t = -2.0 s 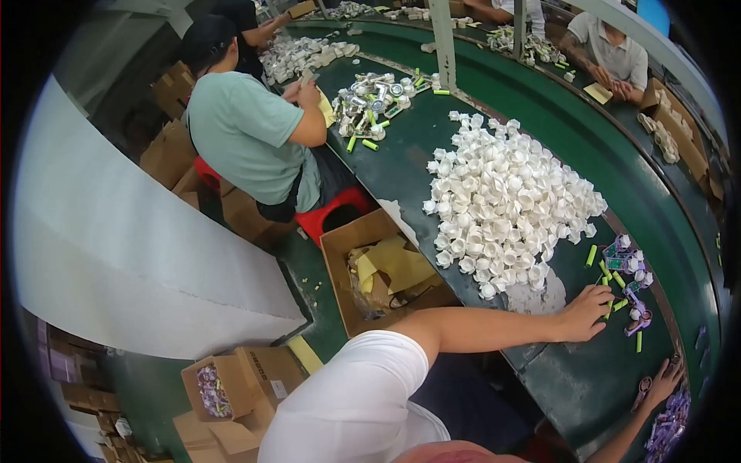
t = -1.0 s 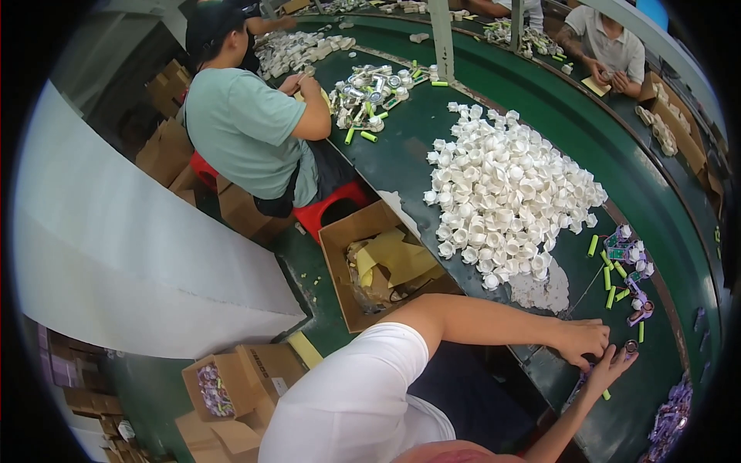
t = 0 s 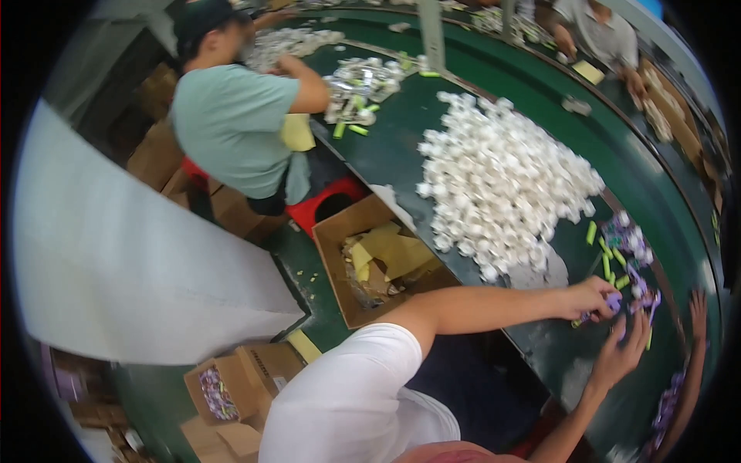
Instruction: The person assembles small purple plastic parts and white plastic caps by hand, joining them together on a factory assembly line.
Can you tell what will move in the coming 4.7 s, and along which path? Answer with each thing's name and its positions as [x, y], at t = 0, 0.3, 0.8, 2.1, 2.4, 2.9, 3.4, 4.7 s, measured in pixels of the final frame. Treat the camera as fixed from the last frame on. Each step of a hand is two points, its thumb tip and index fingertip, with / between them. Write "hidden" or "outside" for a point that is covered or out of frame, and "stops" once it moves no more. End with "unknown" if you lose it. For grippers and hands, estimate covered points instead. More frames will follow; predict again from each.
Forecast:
purple plastic housing with battery: [608, 304] [608, 295] [606, 291] [608, 274] [616, 282] [621, 291] [622, 258] [621, 254]
purple plastic housing with battery: [631, 324] [613, 322] [613, 322] hidden hidden hidden hidden [600, 302]
white plastic cap: hidden hidden hidden [607, 277] [607, 285] [609, 301] [636, 240] [637, 242]
left hand: [609, 319]/[622, 303] [599, 318]/[606, 308] [604, 296]/[606, 304] [600, 292]/[610, 275] [605, 292]/[615, 279] [611, 306]/[621, 288] [604, 275]/[603, 235] [598, 317]/[599, 315]
right hand: [627, 321]/[638, 310] [550, 256]/[552, 236] [551, 211]/[549, 194] [605, 284]/[614, 274] [606, 291]/[614, 281] [611, 307]/[622, 288] [620, 260]/[624, 257] [546, 234]/[552, 216]

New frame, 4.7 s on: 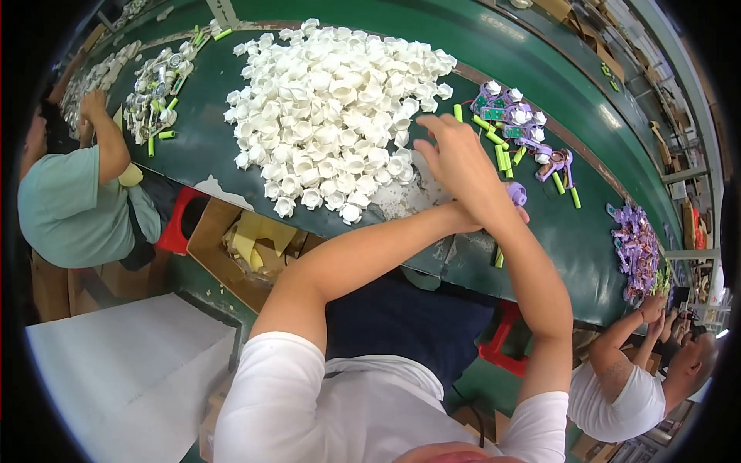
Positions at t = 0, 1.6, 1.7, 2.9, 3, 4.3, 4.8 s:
purple plastic housing with battery: [516, 194] [513, 207] [513, 207] [513, 188] [508, 186] [509, 162] [509, 162]
purple plastic housing with battery: [567, 167] [567, 167] [567, 167] [567, 167] [567, 167] [572, 184] hidden
white plastic cap: hidden [525, 206] [523, 207] [518, 195] [513, 192] hidden hidden
left hand: [520, 212]/[520, 208] [504, 230]/[525, 203] [505, 231]/[525, 204] [517, 199]/[517, 190] [514, 196]/[513, 189] [498, 207]/[503, 197] [506, 211]/[508, 208]
right hand: [420, 144]/[421, 122] [521, 215]/[528, 206] [522, 216]/[529, 206] [520, 200]/[520, 182] [516, 197]/[513, 182] [559, 179]/[557, 185] [506, 457]/[502, 456]

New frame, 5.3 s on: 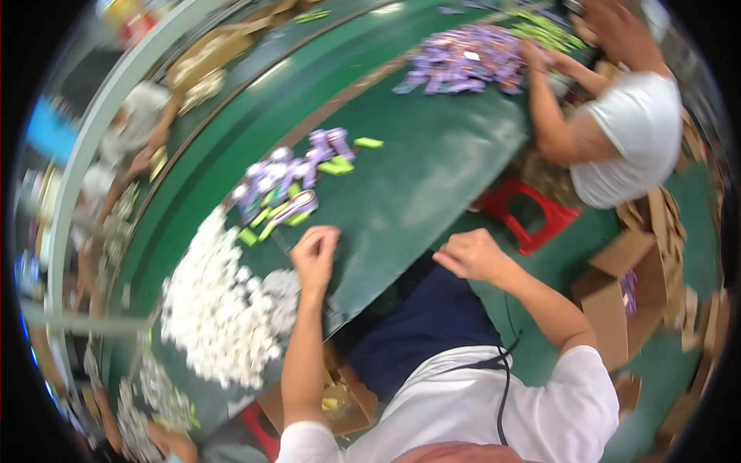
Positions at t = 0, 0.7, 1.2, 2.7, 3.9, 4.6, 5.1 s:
purple plastic housing with battery: hidden [302, 158] [302, 158] [333, 157] [324, 234] [295, 241] [304, 238]
purple plastic housing with battery: hidden hidden hidden [344, 142] [378, 189] stops
white plastic cap: hidden [228, 243] [231, 234] hidden hidden [366, 233] [300, 230]
left hand: [332, 233]/[334, 235] [353, 249]/[348, 232] [346, 254]/[344, 242] [330, 239]/[334, 235] [314, 228]/[314, 215] [262, 230]/[285, 216] [279, 227]/[298, 219]
right hand: [440, 256]/[451, 254] [243, 255]/[239, 249] [230, 244]/[228, 232] [345, 161]/[357, 157] [342, 253]/[345, 243] [361, 235]/[361, 222] [306, 238]/[296, 221]

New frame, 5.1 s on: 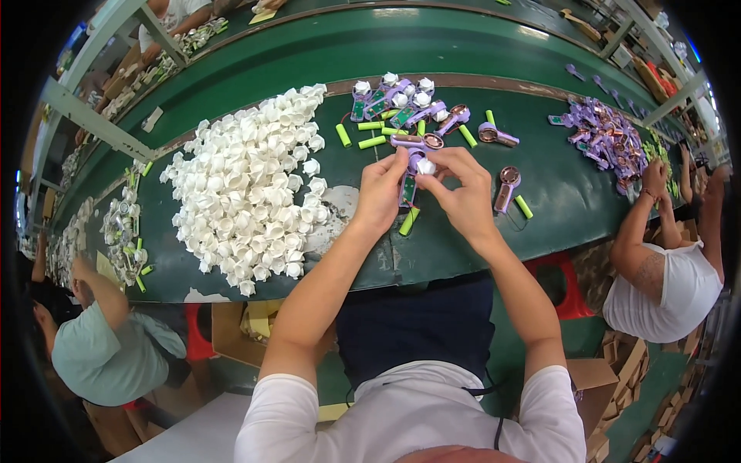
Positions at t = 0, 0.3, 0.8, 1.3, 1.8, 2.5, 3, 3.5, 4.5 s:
purple plastic housing with battery: [411, 176] [415, 168] [412, 167] [421, 154] [418, 110] [415, 118] [415, 118] [415, 118] hidden
purple plastic housing with battery: [507, 188] [507, 188] [507, 188] [507, 188] [507, 188] [507, 188] [507, 188] [511, 175] [440, 150]
white plastic cap: [425, 168] [423, 165] [419, 164] [424, 157] [425, 87] hidden hidden hidden hidden
white plastic cap: hidden hidden hidden hidden hidden [324, 189] [417, 158] [524, 131] [436, 152]
left hand: [400, 148]/[421, 155] [407, 154]/[422, 158] [404, 159]/[417, 160] [425, 162]/[427, 153] [381, 149]/[366, 136] [452, 230]/[460, 205] [447, 227]/[454, 206] [510, 177]/[500, 169] [425, 154]/[424, 140]
right hand: [423, 179]/[428, 156] [418, 176]/[427, 155] [415, 175]/[426, 156] [430, 155]/[422, 144] [435, 91]/[445, 87] [332, 194]/[322, 184] [353, 186]/[359, 182] [522, 140]/[528, 128] [445, 168]/[446, 138]

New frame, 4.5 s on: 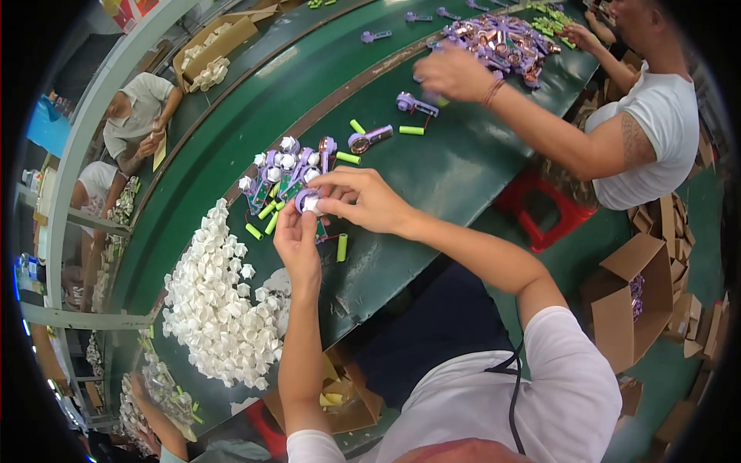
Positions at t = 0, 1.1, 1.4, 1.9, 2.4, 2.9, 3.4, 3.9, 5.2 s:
purple plastic housing with battery: [308, 203] [299, 173] [299, 173] hidden hidden hidden hidden hidden hidden
purple plastic housing with battery: [368, 139] [373, 131] [360, 151] [329, 201] [334, 211] [324, 209] [330, 208] [335, 220] [306, 181]
purple plastic housing with battery: hidden [413, 115] [413, 115] [413, 115] [413, 115] [413, 115] [413, 115] [413, 115] [398, 118]
white plastic cap: hidden hidden hidden hidden [252, 271] [325, 199] [341, 204] [342, 223] [305, 171]
left hand: [307, 210]/[303, 197] [293, 192]/[281, 187] [362, 221]/[357, 215] [354, 209]/[310, 190] [348, 216]/[353, 202] [345, 214]/[332, 191] [346, 209]/[352, 198] [355, 217]/[343, 220] [323, 217]/[293, 204]
right hand: [322, 214]/[306, 190] [389, 144]/[392, 137] [326, 143]/[340, 134] [325, 192]/[340, 182] [266, 272]/[256, 266] [331, 210]/[329, 187] [347, 211]/[338, 195] [359, 230]/[344, 212] [357, 129]/[356, 112]

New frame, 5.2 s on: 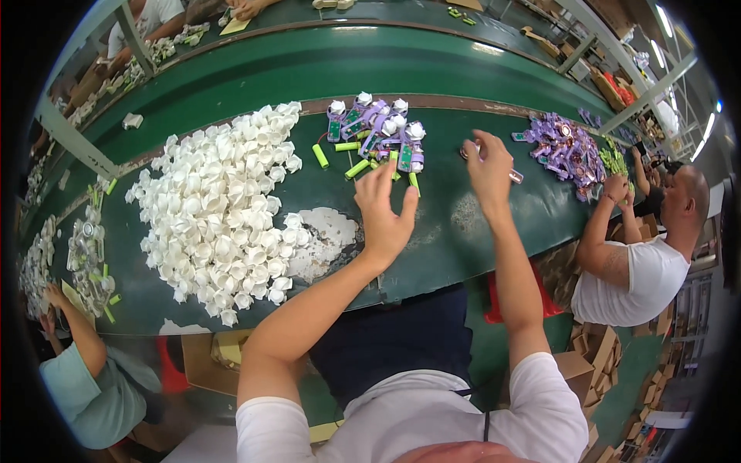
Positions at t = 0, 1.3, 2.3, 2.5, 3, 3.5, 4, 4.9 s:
purple plastic housing with battery: [470, 152] [444, 197] [451, 198] [457, 204] [421, 237] [422, 226] [431, 223] [430, 199]
white plastic cap: hidden hidden hidden hidden [298, 216] [298, 204] [298, 204] [319, 195]
left hand: [411, 191]/[393, 160] [427, 191]/[428, 179] [438, 201]/[431, 185] [448, 221]/[449, 196] [434, 208]/[444, 212] [428, 211]/[439, 216] [431, 205]/[442, 209] [415, 191]/[432, 195]
right hand: [469, 143]/[477, 131] [444, 220]/[442, 214] [432, 217]/[434, 201] [366, 224]/[349, 211] [313, 220]/[316, 216] [328, 215]/[325, 206] [313, 215]/[295, 198] [321, 197]/[322, 181]

